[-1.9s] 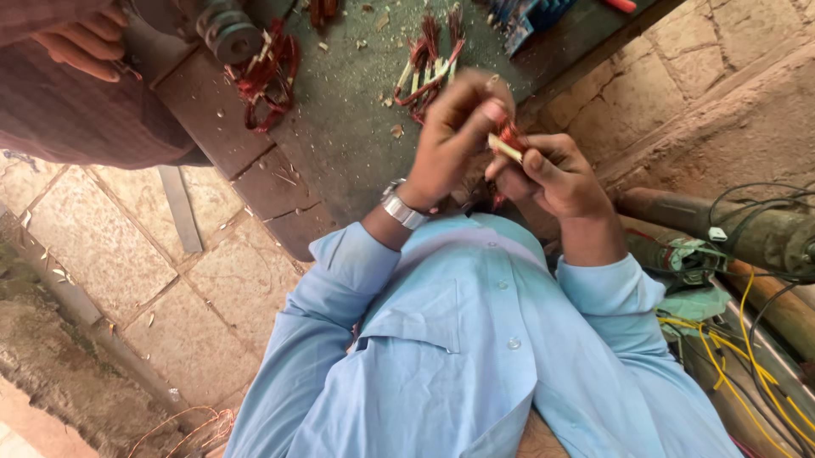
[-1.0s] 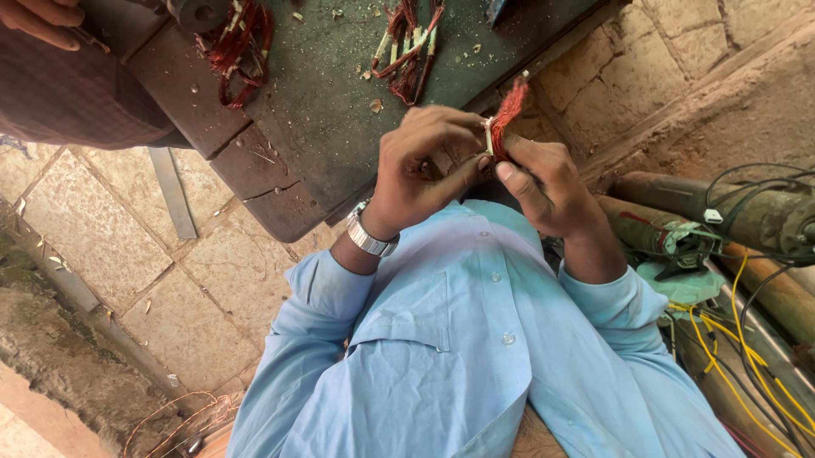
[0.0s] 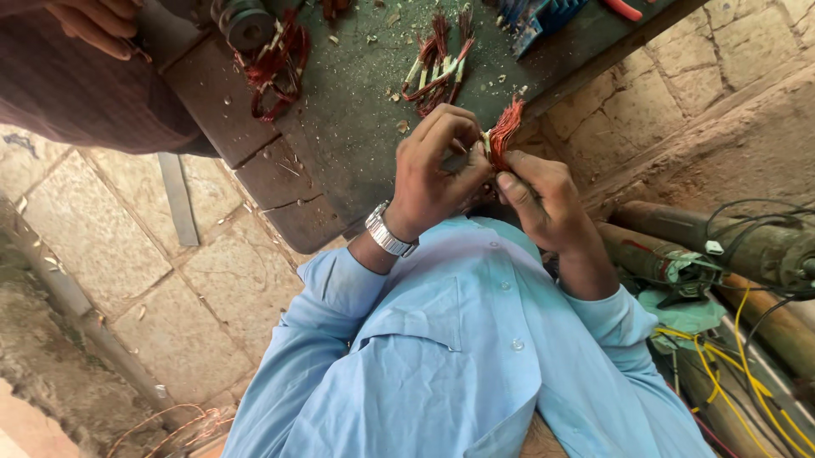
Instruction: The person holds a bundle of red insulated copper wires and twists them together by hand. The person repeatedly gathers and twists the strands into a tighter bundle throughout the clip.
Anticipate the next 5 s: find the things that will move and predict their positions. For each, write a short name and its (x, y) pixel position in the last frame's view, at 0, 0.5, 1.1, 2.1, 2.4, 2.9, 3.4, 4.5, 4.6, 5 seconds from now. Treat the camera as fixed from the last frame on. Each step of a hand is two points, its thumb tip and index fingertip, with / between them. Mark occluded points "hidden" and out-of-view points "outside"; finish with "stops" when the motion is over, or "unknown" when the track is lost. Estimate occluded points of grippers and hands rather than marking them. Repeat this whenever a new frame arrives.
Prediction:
red copper wire bundle: (498, 142) (573, 151) (612, 147) (556, 174) (534, 185) (508, 200) (505, 180) (503, 201) (513, 196) (525, 191)
left hand: (482, 149)/(474, 138) (533, 142)/(557, 106) (594, 151)/(604, 135) (539, 196)/(558, 176) (533, 207)/(536, 178) (508, 207)/(499, 200) (494, 194)/(489, 186) (522, 188)/(506, 193) (530, 171)/(505, 194) (541, 178)/(516, 184)
right hand: (505, 175)/(496, 170) (573, 183)/(548, 173) (598, 173)/(580, 161) (571, 187)/(543, 199) (545, 193)/(527, 212) (502, 225)/(496, 215) (506, 179)/(514, 175) (500, 213)/(489, 216) (512, 209)/(499, 216) (530, 197)/(516, 195)

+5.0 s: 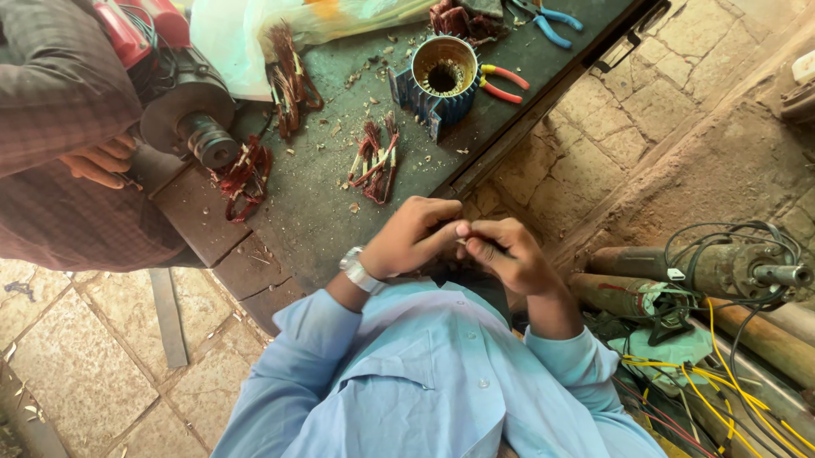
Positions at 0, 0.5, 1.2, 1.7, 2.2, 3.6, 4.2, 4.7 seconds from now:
red copper wire bundle: (463, 239) (453, 223) (457, 245) (465, 223) (468, 204) hidden (476, 197) (464, 198)
left hand: (467, 224)/(453, 234) (450, 211)/(434, 224) (462, 219)/(451, 253) (459, 196)/(457, 231) (463, 193)/(447, 213) (468, 219)/(461, 210) (443, 163)/(441, 161) (458, 181)/(462, 184)
right hand: (472, 243)/(463, 244) (457, 215)/(456, 213) (455, 256)/(449, 265) (473, 233)/(462, 245) (468, 201)/(464, 202) (467, 213)/(464, 209) (475, 202)/(475, 218) (470, 216)/(462, 225)

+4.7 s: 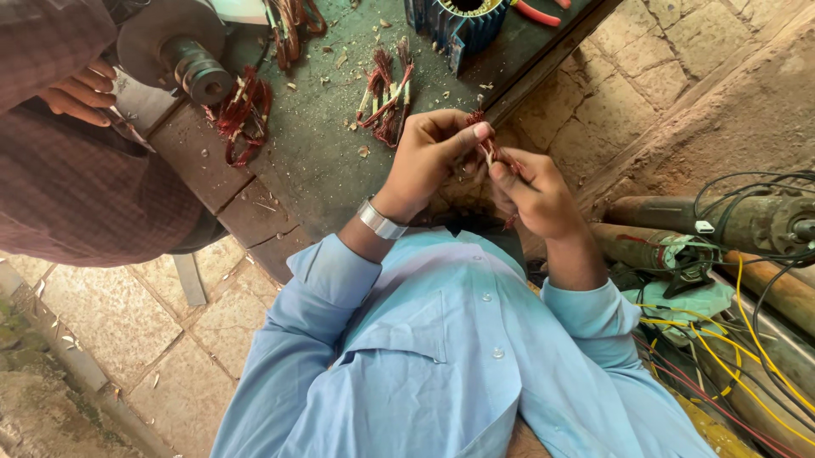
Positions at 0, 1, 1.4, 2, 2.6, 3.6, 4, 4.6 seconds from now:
red copper wire bundle: (489, 148) (504, 146) (489, 156) (488, 154) (495, 148) (487, 156) (536, 127) (509, 147)
left hand: (485, 128)/(488, 132) (495, 155)/(496, 134) (449, 117)/(443, 114) (487, 156)/(483, 134) (479, 156)/(476, 137) (481, 150)/(476, 132) (482, 163)/(479, 147) (504, 163)/(508, 120)
right hand: (495, 168)/(485, 179) (511, 169)/(492, 147) (499, 178)/(470, 151) (495, 169)/(487, 144) (501, 164)/(489, 140) (491, 167)/(486, 147) (535, 134)/(526, 126) (519, 154)/(502, 154)

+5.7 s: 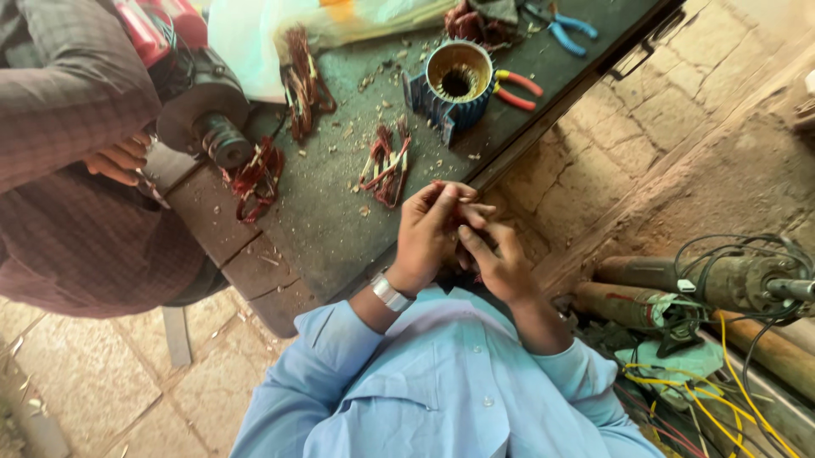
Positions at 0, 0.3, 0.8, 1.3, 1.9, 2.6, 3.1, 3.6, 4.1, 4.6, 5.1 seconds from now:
red copper wire bundle: (456, 214) (463, 206) (431, 198) (503, 220) (487, 218) (482, 208) (480, 215) (474, 209) stops
left hand: (452, 187)/(470, 194) (471, 204)/(476, 181) (441, 192)/(450, 203) (481, 231)/(491, 234) (477, 216)/(476, 216) (476, 214)/(475, 213) (464, 204)/(463, 200) (477, 216)/(466, 209) (475, 210)/(473, 212) (465, 205)/(468, 202) (467, 208)/(469, 204)
right hand: (465, 230)/(453, 226) (478, 218)/(459, 233) (484, 215)/(481, 194) (488, 218)/(485, 216) (496, 210)/(500, 199) (488, 214)/(494, 200) (488, 210)/(498, 193) (478, 213)/(483, 194) (539, 178)/(533, 186) (490, 208)/(492, 203) (484, 204)/(482, 199)

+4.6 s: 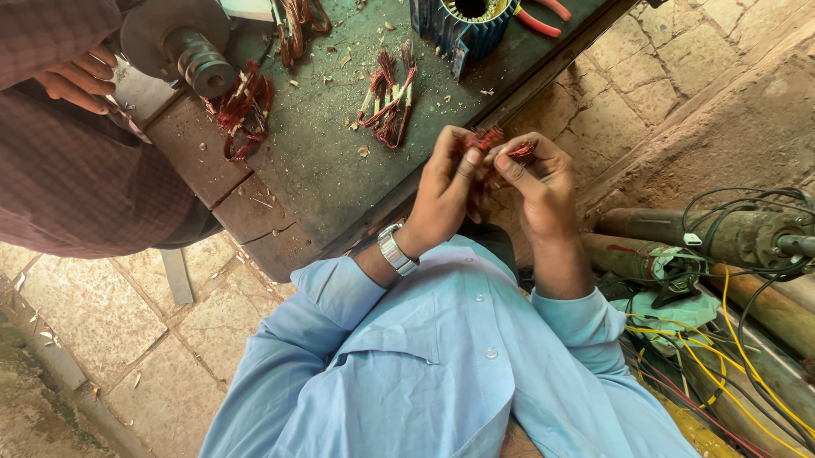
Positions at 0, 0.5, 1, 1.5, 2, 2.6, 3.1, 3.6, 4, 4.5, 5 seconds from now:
red copper wire bundle: (492, 150) (486, 150) (481, 161) (480, 163) (477, 171) (473, 164) (475, 164) (493, 159) (489, 154) (488, 169) (493, 181)
left hand: (475, 152)/(477, 149) (476, 156)/(478, 151) (466, 149)/(468, 146) (471, 156)/(471, 155) (463, 152)/(464, 153) (460, 150)/(461, 150) (456, 146)/(464, 149) (487, 166)/(492, 157) (482, 185)/(498, 161) (472, 176)/(495, 150) (481, 192)/(495, 159)
right hand: (502, 156)/(505, 151) (495, 152)/(494, 146) (491, 153)/(486, 154) (492, 161)/(488, 157) (490, 162)/(488, 157) (490, 163)/(485, 161) (473, 181)/(479, 145) (504, 149)/(499, 156) (515, 163)/(526, 131) (531, 177)/(534, 172) (542, 184)/(534, 176)

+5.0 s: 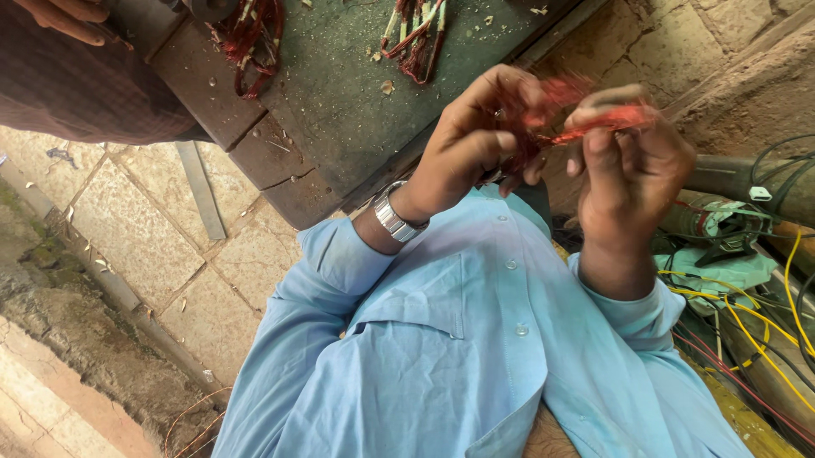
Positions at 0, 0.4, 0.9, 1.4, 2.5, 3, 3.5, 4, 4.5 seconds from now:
red copper wire bundle: (531, 127) (527, 107) (526, 95) (498, 98) (515, 99) (517, 112) (504, 111) (506, 115) (493, 105)
left hand: (516, 141)/(536, 99) (533, 127)/(541, 117) (524, 114)/(522, 92) (523, 113)/(521, 94) (524, 119)/(530, 95) (532, 128)/(534, 107) (528, 121)/(529, 110) (536, 124)/(537, 124) (509, 100)/(518, 97)
right hand: (594, 131)/(584, 120) (576, 128)/(569, 112) (569, 114)/(578, 108) (581, 107)/(569, 97) (589, 113)/(589, 118) (563, 116)/(556, 108) (569, 122)/(571, 123) (558, 117)/(558, 100) (560, 114)/(558, 110)

